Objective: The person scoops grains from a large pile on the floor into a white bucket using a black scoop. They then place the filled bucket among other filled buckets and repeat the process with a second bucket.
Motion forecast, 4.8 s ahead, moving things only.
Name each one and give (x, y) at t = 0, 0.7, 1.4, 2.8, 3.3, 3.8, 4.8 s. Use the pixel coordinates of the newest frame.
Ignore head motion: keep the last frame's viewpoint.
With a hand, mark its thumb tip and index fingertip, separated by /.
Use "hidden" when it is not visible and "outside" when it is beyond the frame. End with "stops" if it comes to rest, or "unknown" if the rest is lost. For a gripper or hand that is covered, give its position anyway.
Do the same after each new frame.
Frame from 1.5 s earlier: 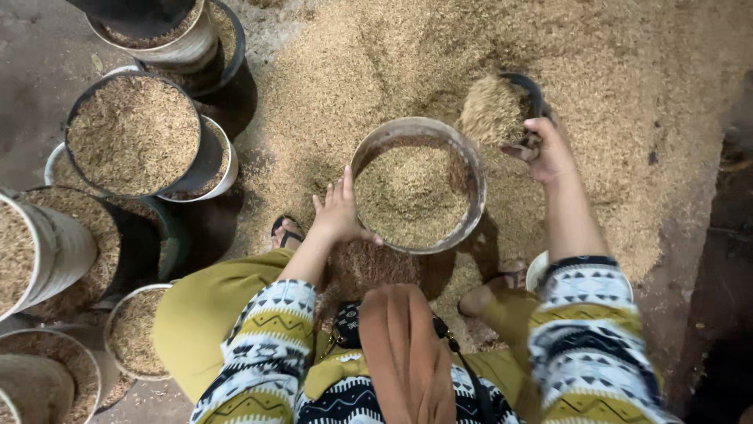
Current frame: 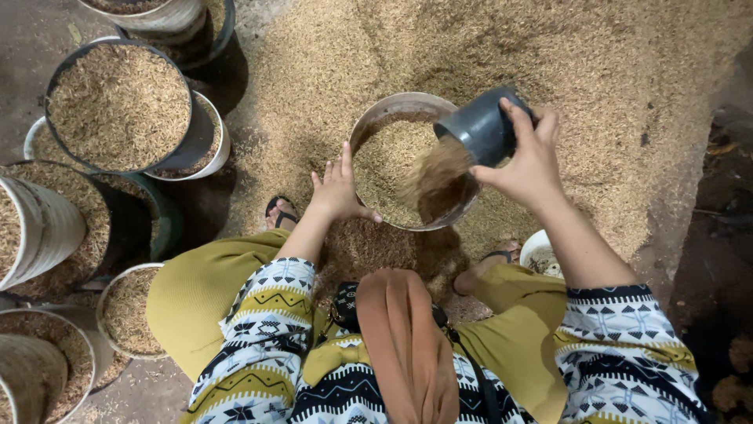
black plastic scoop: (482, 130) (421, 133) (507, 71) (513, 93) (464, 131) (543, 121) (440, 108)
left hand: (383, 230)/(345, 150) (383, 230)/(346, 151) (380, 233)/(341, 153) (368, 238)/(333, 159) (368, 237)/(333, 160) (365, 200)/(346, 160) (388, 238)/(350, 163)
right hand: (476, 183)/(506, 110) (417, 181)/(442, 119) (488, 123)/(528, 61) (483, 126)/(514, 83) (452, 134)/(465, 130) (545, 143)/(553, 132) (431, 154)/(466, 92)

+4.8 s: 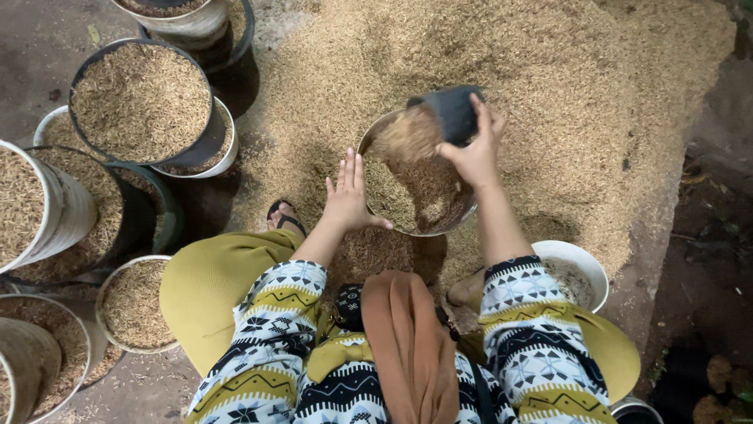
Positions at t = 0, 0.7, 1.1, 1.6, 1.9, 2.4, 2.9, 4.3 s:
black plastic scoop: (449, 115) (525, 157) (478, 191) (483, 215) (531, 177) (504, 170) (461, 110) (437, 247)
right hand: (439, 158)/(474, 101) (517, 166)/(556, 146) (462, 197)/(488, 181) (484, 218)/(482, 225) (535, 200)/(547, 182) (502, 197)/(533, 148) (459, 155)/(482, 95) (435, 226)/(448, 224)

